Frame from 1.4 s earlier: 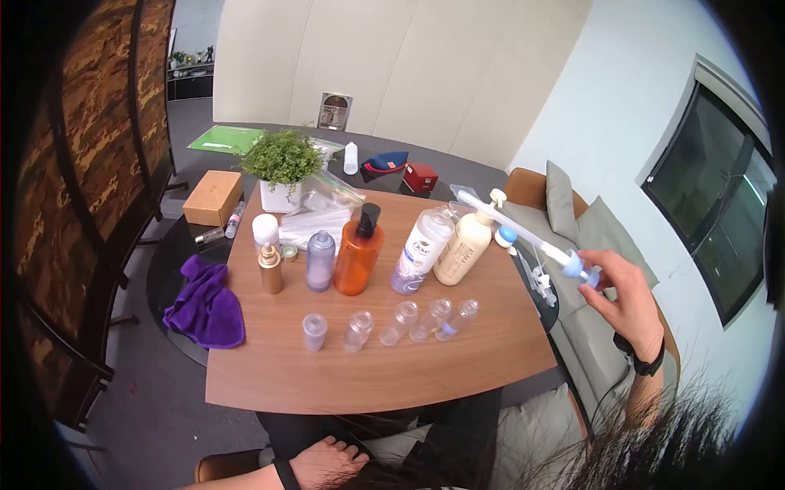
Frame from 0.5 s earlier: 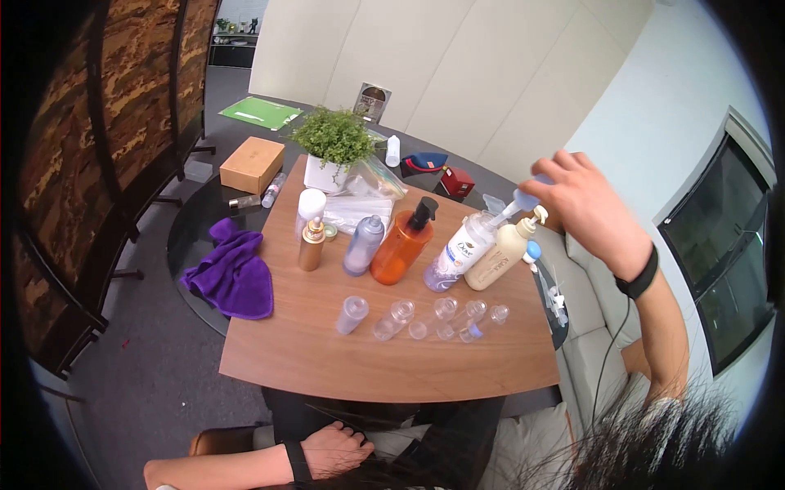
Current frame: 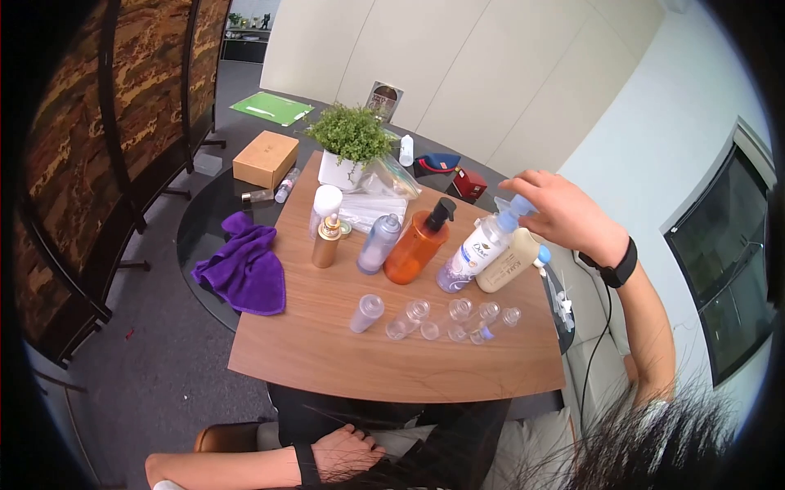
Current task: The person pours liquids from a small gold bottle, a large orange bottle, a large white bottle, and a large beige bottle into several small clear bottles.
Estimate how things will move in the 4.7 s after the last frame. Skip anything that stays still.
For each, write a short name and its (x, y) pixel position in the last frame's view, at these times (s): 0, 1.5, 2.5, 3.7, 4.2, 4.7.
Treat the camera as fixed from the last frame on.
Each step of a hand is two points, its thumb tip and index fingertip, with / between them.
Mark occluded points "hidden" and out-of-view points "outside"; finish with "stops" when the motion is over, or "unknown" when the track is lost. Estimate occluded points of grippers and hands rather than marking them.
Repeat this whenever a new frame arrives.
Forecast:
light blue pump with tube: (513, 213) (517, 214) (515, 214) (495, 202) stops
large white Dove bottle: (473, 255) (473, 255) (475, 256) (457, 248) stops
large beige bottle: (508, 263) (508, 263) (508, 263) (505, 260) (581, 334) (407, 456)
beige pump with tube: (547, 225) (547, 225) (547, 225) (543, 224) (651, 293) (468, 421)
left hand: (367, 466)/(370, 451) (363, 468)/(366, 451) (360, 465)/(364, 450) (363, 459)/(367, 448) (414, 479)/(433, 449) (423, 480)/(420, 440)
right hand: (526, 219)/(508, 192) (533, 192)/(534, 193) (500, 249)/(519, 230) (519, 252)/(524, 234) (598, 345)/(601, 305) (442, 455)/(435, 418)

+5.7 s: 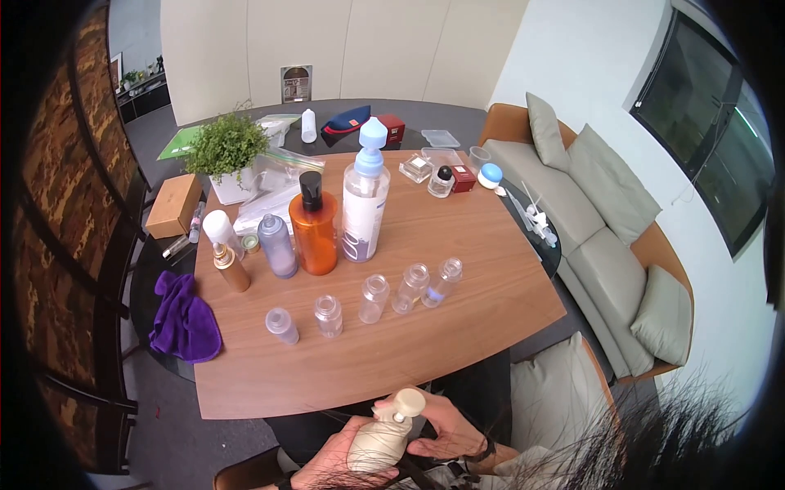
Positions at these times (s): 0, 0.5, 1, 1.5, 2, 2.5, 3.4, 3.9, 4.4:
beige pump with tube: (404, 408) (410, 407) (421, 413) (485, 369) (506, 353) (506, 352) (536, 228) (532, 234) (536, 235)
left hand: (406, 474)/(392, 427) (395, 474)/(384, 430) (396, 476)/(385, 435) (393, 470)/(380, 426) (390, 463)/(374, 419) (390, 460)/(370, 415) (393, 478)/(382, 424) (404, 461)/(381, 418) (395, 477)/(370, 418)
right hand: (403, 450)/(378, 405) (411, 441)/(384, 401) (409, 439)/(399, 406) (506, 374)/(483, 347) (532, 348)/(512, 325) (534, 352)/(512, 325) (552, 239)/(551, 231) (537, 254)/(542, 231) (446, 297)/(448, 267)

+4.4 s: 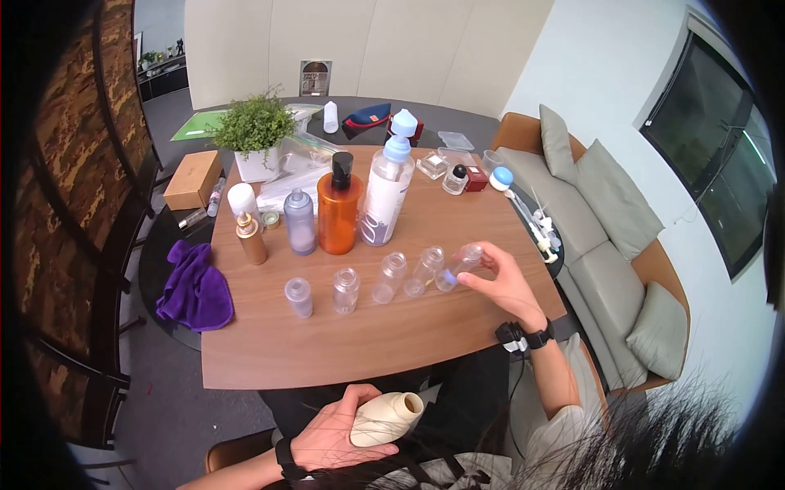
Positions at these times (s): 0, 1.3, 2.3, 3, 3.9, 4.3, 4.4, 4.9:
large beige bottle: (384, 419) (347, 346) (325, 353) (364, 357) (357, 345) (342, 336) (343, 334) (302, 330)
small clear bottle with blue label: (459, 267) (427, 352) (417, 362) (470, 279) (479, 274) (485, 271) stops
small clear bottle with yellow mark: (424, 272) (424, 272) (424, 272) (424, 272) (435, 264) (433, 325) (435, 332) (414, 337)
left hand: (399, 455)/(378, 395) (340, 374)/(349, 312) (310, 380)/(350, 322) (387, 390)/(352, 316) (378, 376)/(345, 309) (342, 361)/(335, 296) (332, 358)/(336, 294) (289, 354)/(327, 296)
right hand: (459, 282)/(461, 254) (424, 370)/(431, 334) (412, 379)/(414, 344) (469, 290)/(477, 264) (439, 280)/(447, 252) (432, 348)/(428, 308) (425, 355)/(420, 313) (404, 359)/(400, 320)

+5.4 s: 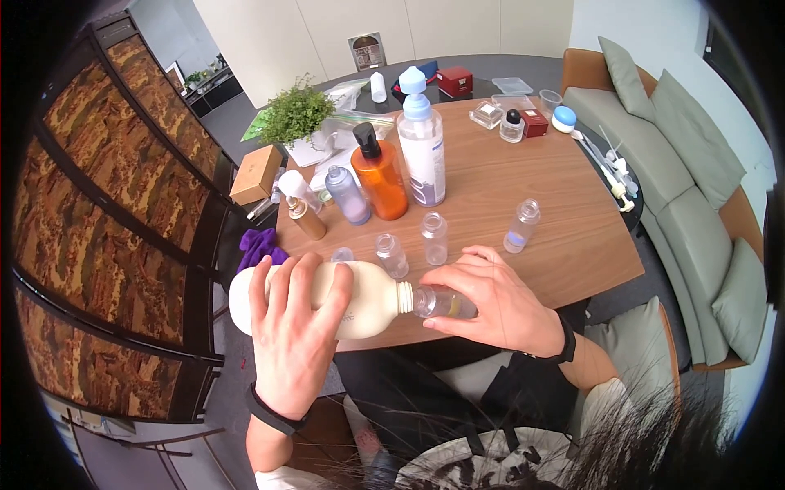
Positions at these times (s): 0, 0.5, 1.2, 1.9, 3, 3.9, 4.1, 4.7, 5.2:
large beige bottle: (323, 299) (353, 291) (345, 284) (341, 282) (308, 284) (338, 284) (332, 283) (322, 275) (307, 273)
small clear bottle with yellow mark: (444, 303) (471, 253) (473, 239) (474, 224) stops
small clear bottle: (434, 239) (434, 239) (434, 239) (437, 285) (424, 298) (420, 233) (428, 236) (400, 240) (400, 240)
small clear bottle: (391, 255) (391, 255) (391, 255) (391, 255) (391, 255) (391, 255) (391, 253) (388, 246) (407, 284)
left hand: (323, 315)/(342, 267) (351, 316)/(334, 254) (342, 310)/(323, 253) (339, 307)/(322, 247) (314, 300)/(329, 252) (340, 305)/(317, 255) (334, 305)/(309, 254) (321, 301)/(298, 241) (303, 292)/(292, 237)
right hand: (432, 324)/(429, 286) (478, 270)/(476, 231) (457, 246)/(442, 207) (436, 307)/(427, 267) (421, 319)/(418, 279) (435, 241)/(424, 209) (441, 242)/(428, 209) (396, 269)/(376, 229) (402, 310)/(392, 267)

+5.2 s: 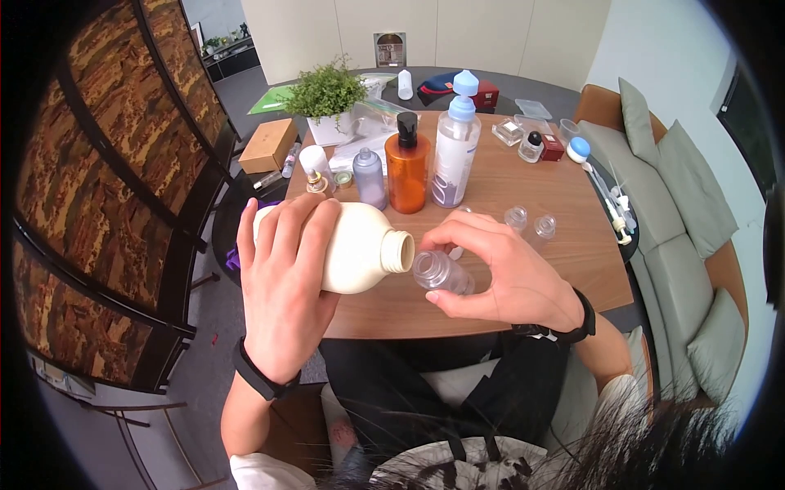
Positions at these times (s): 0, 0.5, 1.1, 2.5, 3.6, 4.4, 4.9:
large beige bottle: (339, 247) (312, 242) (308, 240) (307, 225) (307, 234) (299, 231) (368, 266)
small clear bottle: (442, 273) (423, 280) (419, 280) hidden hidden (419, 242) (419, 242)
small frosted bottle: hidden hidden hidden (359, 250) (405, 269) (396, 272) (435, 233)
left hand: (325, 268)/(335, 205) (312, 259)/(344, 208) (306, 260)/(342, 206) (298, 254)/(294, 186) (299, 255)/(329, 198) (298, 254)/(332, 199) (373, 302)/(359, 239)
right hand: (434, 299)/(430, 254) (413, 304)/(415, 259) (409, 304)/(412, 259) (369, 260)/(359, 230) (406, 293)/(401, 210) (398, 296)/(398, 219) (447, 254)/(441, 204)

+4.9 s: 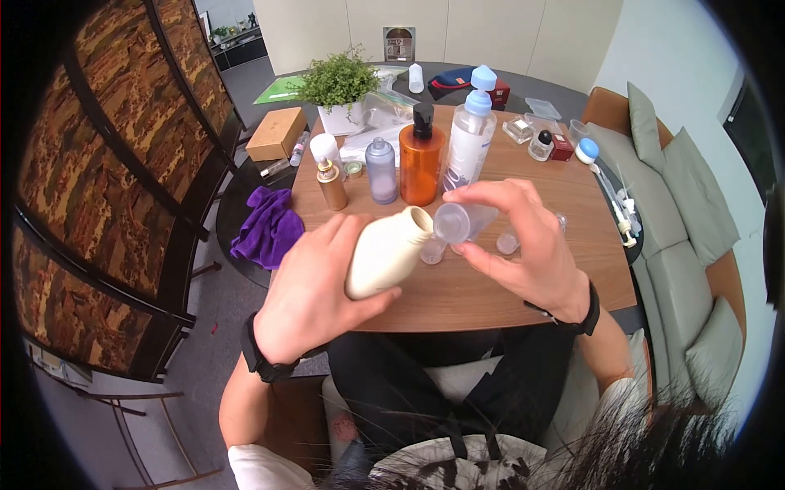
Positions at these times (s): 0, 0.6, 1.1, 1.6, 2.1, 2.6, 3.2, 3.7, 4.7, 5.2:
large beige bottle: (381, 256) (409, 314) (408, 280) (392, 267) (394, 266) (405, 280) (427, 305) (430, 313) (435, 327) (442, 306)
small clear bottle with blue label: (545, 237) (545, 237) (545, 237) (545, 237) (545, 237) (545, 234) (567, 224) (527, 262) (521, 256) (515, 267)
small frosted bottle: (464, 220) (490, 197) (554, 173) (586, 200) (588, 199) (588, 199) (588, 199) (588, 199) (588, 199) hidden
left hand: (385, 293)/(374, 228) (434, 345)/(415, 288) (421, 332)/(415, 249) (410, 304)/(401, 232) (409, 293)/(400, 230) (420, 306)/(409, 238) (426, 337)/(434, 249) (443, 345)/(452, 266) (466, 320)/(455, 292) (473, 336)/(448, 279)
right hand: (463, 247)/(461, 195) (476, 256)/(453, 261) (541, 191)/(550, 114) (585, 207)/(591, 168) (590, 217)/(599, 168) (544, 251)/(547, 220) (557, 240)/(562, 203) (529, 272)/(528, 220) (534, 245)/(506, 252) (531, 241)/(506, 242)

